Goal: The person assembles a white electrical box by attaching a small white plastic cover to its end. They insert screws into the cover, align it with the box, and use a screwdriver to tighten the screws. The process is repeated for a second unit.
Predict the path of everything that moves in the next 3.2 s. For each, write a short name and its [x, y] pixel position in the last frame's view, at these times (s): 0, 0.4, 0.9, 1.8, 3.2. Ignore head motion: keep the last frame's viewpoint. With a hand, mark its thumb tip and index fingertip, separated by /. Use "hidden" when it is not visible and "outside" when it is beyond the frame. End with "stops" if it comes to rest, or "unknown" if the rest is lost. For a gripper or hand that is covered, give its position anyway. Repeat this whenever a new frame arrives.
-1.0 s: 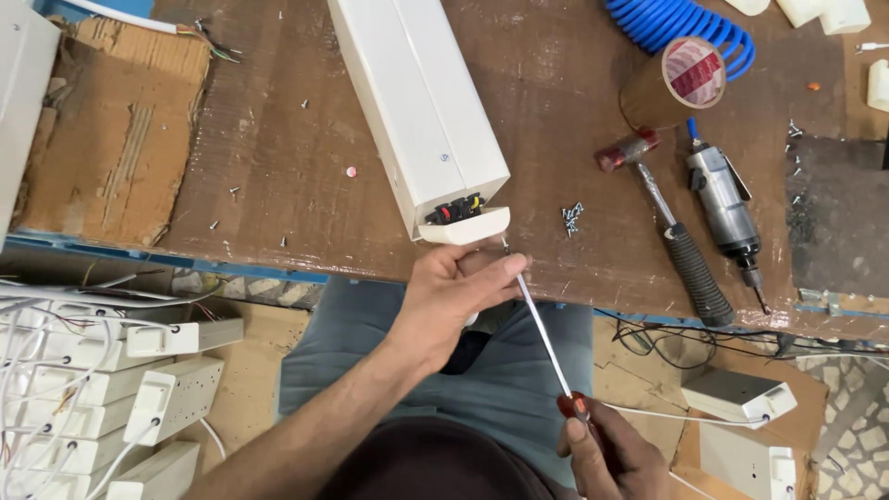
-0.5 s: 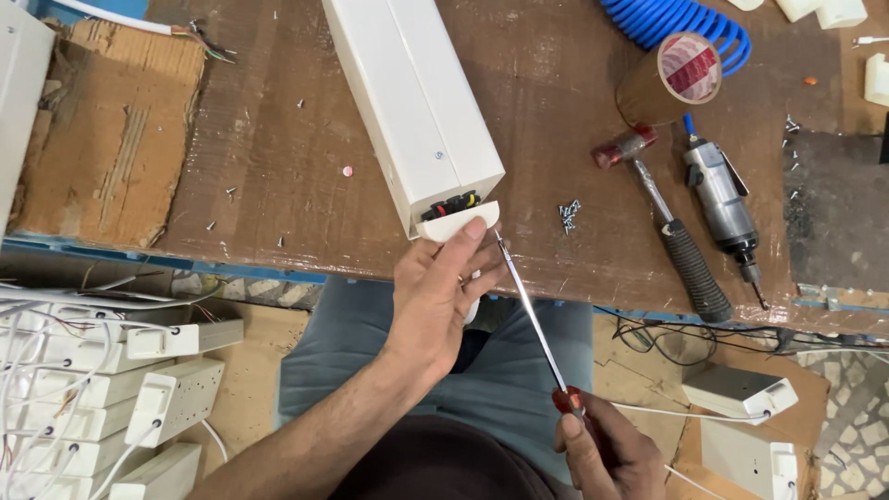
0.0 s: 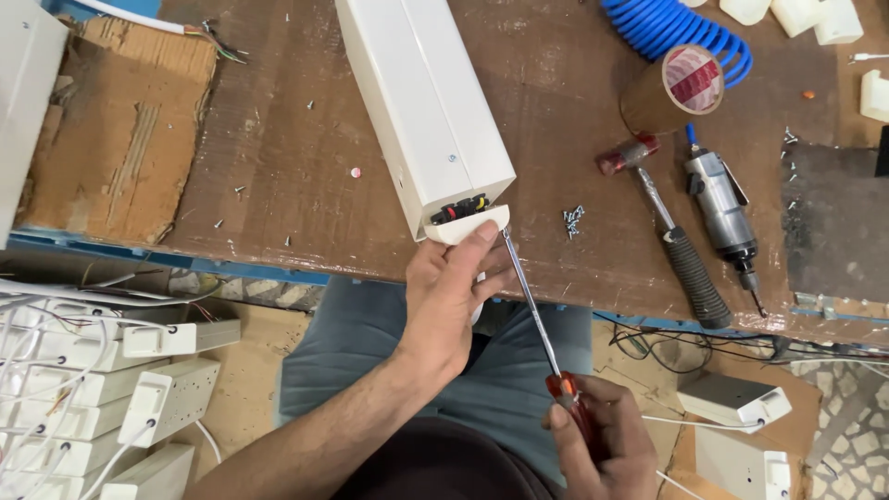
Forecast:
red-handled screwdriver: [554, 367] [546, 356] [550, 360] [566, 372] [522, 390]
left hand: [485, 232]/[494, 220] [478, 223]/[491, 211] [502, 261]/[531, 265] [523, 253]/[540, 252] [467, 295]/[484, 281]
right hand: [554, 414]/[573, 384] [547, 398]/[565, 371] [592, 401]/[541, 394] [611, 422]/[572, 445] [535, 440]/[552, 413]

